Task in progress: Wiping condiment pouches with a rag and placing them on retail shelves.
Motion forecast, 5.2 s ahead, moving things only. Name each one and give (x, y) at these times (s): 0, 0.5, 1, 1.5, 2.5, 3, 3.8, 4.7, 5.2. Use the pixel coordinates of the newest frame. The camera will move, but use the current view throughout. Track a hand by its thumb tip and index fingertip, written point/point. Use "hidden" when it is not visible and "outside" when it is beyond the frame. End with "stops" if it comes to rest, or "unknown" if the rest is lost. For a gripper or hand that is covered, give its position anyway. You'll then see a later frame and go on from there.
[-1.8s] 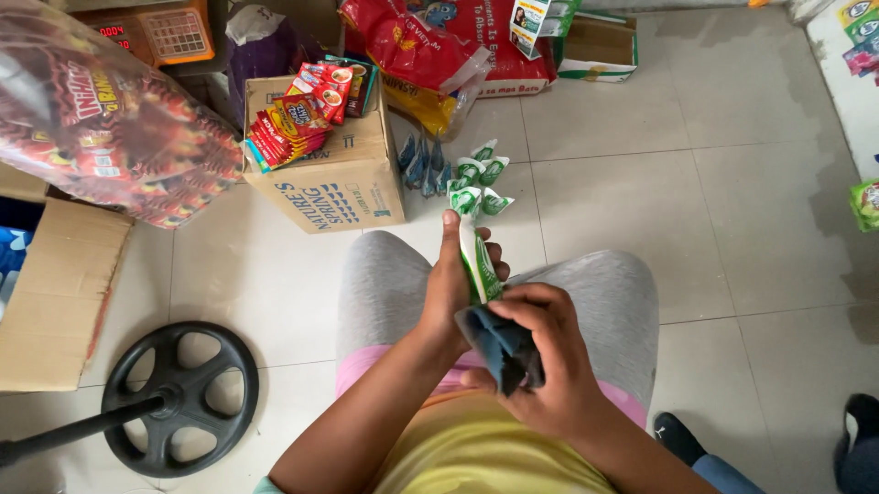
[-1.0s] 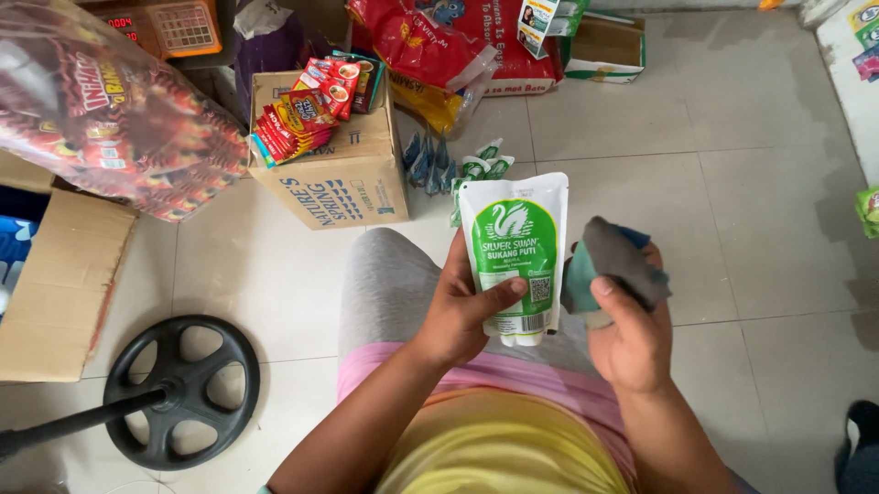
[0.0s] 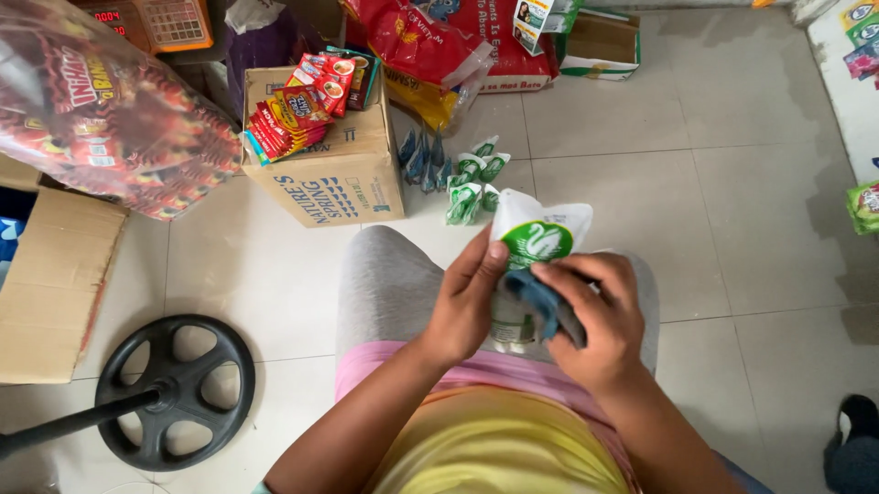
green and white vinegar pouch: (529, 266) (522, 263) (545, 298) (500, 249) (528, 269) (512, 258) (508, 266) (527, 284) (536, 314)
blue-gray rag: (543, 303) (522, 288) (580, 261) (510, 335) (551, 307) (498, 324) (502, 325) (535, 290) (542, 273)
left hand: (495, 247)/(520, 218) (483, 241)/(506, 216) (523, 273)/(545, 239) (459, 223)/(481, 195) (492, 238)/(516, 214) (477, 232)/(499, 205) (482, 236)/(498, 211) (532, 312)/(524, 228) (551, 334)/(558, 273)
right hand: (551, 306)/(543, 268) (546, 310)/(522, 271) (587, 253)/(581, 223) (540, 351)/(508, 319) (577, 314)/(554, 280) (518, 349)/(491, 313) (518, 368)/(489, 346) (553, 316)/(520, 302) (547, 290)/(532, 281)

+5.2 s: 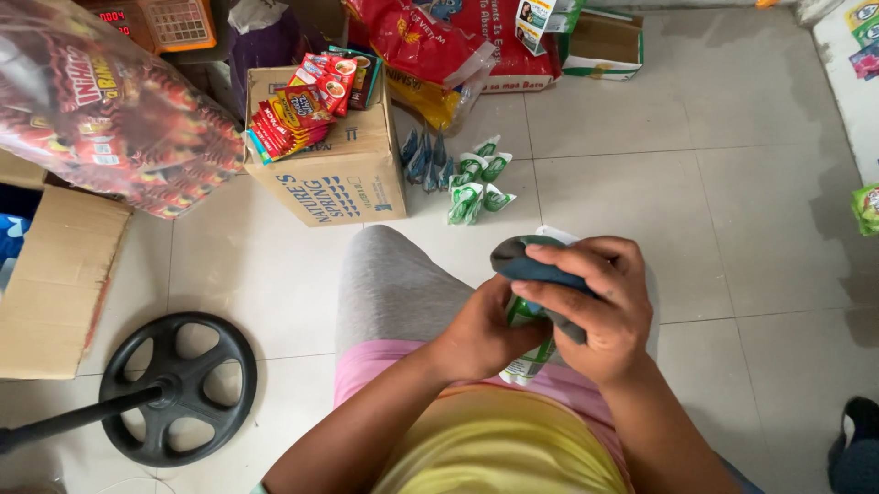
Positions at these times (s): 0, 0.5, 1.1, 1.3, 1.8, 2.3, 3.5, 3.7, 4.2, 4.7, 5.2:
green and white vinegar pouch: (532, 312) (534, 318) (522, 286) (512, 261) (521, 225) (501, 244) (530, 293) (539, 307) (539, 309) (535, 320) (534, 328)
blue-gray rag: (536, 270) (535, 273) (598, 269) (550, 314) (556, 302) (582, 283) (578, 259) (577, 263) (570, 283) (582, 285) (588, 288)
left hand: (548, 331)/(554, 270) (551, 343)/(566, 288) (506, 261)/(523, 243) (483, 235)/(505, 221) (555, 288)/(468, 194) (452, 226)/(524, 214) (517, 352)/(551, 247) (530, 362)/(561, 260) (529, 363)/(559, 278) (523, 372)/(565, 289) (524, 374)/(567, 295)
right hand: (541, 287)/(526, 279) (538, 292)/(522, 281) (621, 280)/(599, 243) (533, 331)/(527, 274) (510, 300)/(535, 267) (574, 300)/(573, 263) (592, 255)/(582, 238) (589, 263)/(583, 246) (573, 287)/(572, 273) (588, 284)/(585, 279) (584, 290)/(590, 283)

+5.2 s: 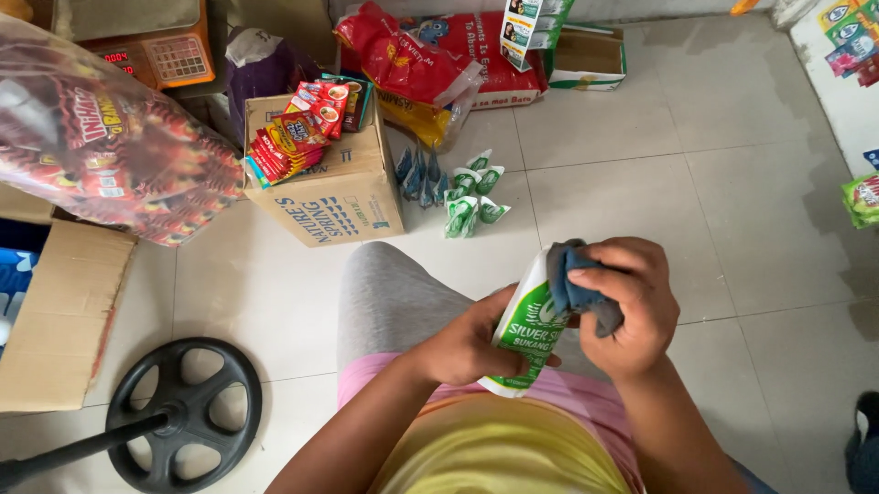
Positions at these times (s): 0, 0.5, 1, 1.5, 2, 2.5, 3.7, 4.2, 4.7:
green and white vinegar pouch: (530, 327) (532, 342) (522, 351) (522, 346) (525, 350) (522, 349) (523, 351) (522, 352) (514, 330)
blue-gray rag: (577, 281) (560, 313) (548, 298) (539, 298) (529, 300) (519, 304) (519, 312) (520, 308) (566, 291)
left hand: (523, 373)/(561, 293) (526, 381)/(563, 309) (544, 365)/(557, 321) (538, 354)/(552, 320) (539, 360)/(555, 325) (538, 348)/(549, 316) (532, 360)/(549, 316) (540, 364)/(555, 318) (526, 347)/(544, 306)
right hand: (574, 284)/(577, 275) (558, 302)/(566, 302) (551, 298)/(549, 288) (542, 304)/(538, 291) (526, 311)/(527, 292) (528, 301)/(520, 283) (521, 313)/(517, 299) (523, 311)/(519, 295) (556, 286)/(565, 282)

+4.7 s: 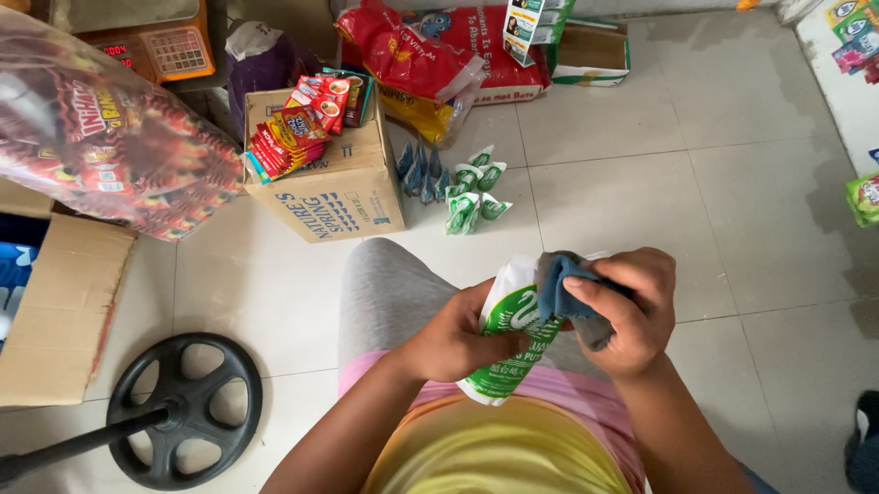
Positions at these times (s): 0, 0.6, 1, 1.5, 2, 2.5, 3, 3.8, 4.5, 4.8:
green and white vinegar pouch: (515, 329) (509, 325) (518, 307) (510, 266) (509, 250) (479, 196) (538, 48) outside outside hidden
blue-gray rag: (569, 292) (565, 286) (584, 284) (549, 304) (577, 317) (640, 242) (615, 50) outside outside hidden
left hand: (526, 347)/(546, 306) (523, 340)/(543, 295) (534, 314)/(550, 278) (488, 230)/(521, 210) (481, 211)/(505, 198) (466, 168)/(480, 153) (512, 10)/(529, 21) outside outside unknown
right hand: (559, 287)/(568, 283) (552, 288)/(567, 273) (582, 270)/(587, 259) (557, 301)/(558, 281) (572, 324)/(573, 283) (647, 254)/(631, 233) (618, 45)/(589, 33) outside outside unknown

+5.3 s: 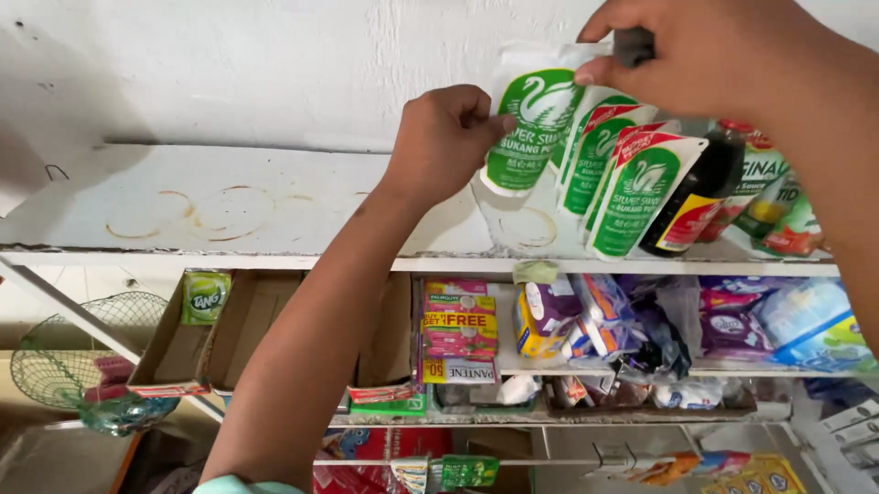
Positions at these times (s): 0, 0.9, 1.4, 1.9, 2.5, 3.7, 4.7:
green and white vinegar pouch: (534, 119) (525, 133) (530, 133) (532, 133) (535, 137) (543, 168) hidden
blue-gray rag: (633, 47) (564, 57) (572, 50) (573, 58) (583, 51) (533, 440) outside
left hand: (511, 125)/(486, 141) (515, 128)/(501, 125) (522, 93)/(519, 93) (524, 87)/(522, 94) (534, 98)/(518, 83) (538, 466)/(508, 428) outside
right hand: (586, 90)/(599, 47) (565, 93)/(562, 72) (565, 94)/(564, 79) (570, 90)/(570, 81) (568, 95)/(578, 76) (524, 414)/(520, 404) outside

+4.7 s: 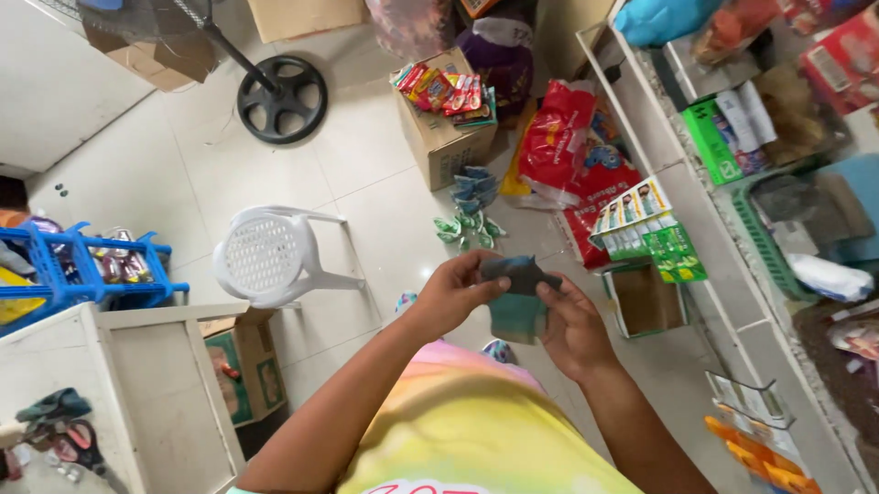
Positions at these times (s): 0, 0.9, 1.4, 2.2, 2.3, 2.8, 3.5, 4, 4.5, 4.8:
blue-gray rag: (516, 292) (443, 278) (450, 279) (452, 251) (442, 248) (396, 221) (386, 213) (390, 222) (413, 208) (414, 205)
left hand: (504, 281)/(505, 256) (439, 263)/(459, 255) (440, 234)/(475, 270) (414, 258)/(441, 258) (409, 248)/(431, 247) (367, 213)/(379, 199) (351, 185)/(360, 176) (366, 196)/(378, 157) (351, 184)/(367, 157) (350, 177)/(358, 160)
right hand: (547, 285)/(536, 272) (458, 297)/(466, 283) (455, 295)/(494, 262) (498, 256)/(491, 254) (489, 251)/(480, 246) (408, 231)/(411, 220) (427, 232)/(435, 213) (426, 212)/(429, 196) (444, 225)/(454, 196) (466, 216)/(467, 201)

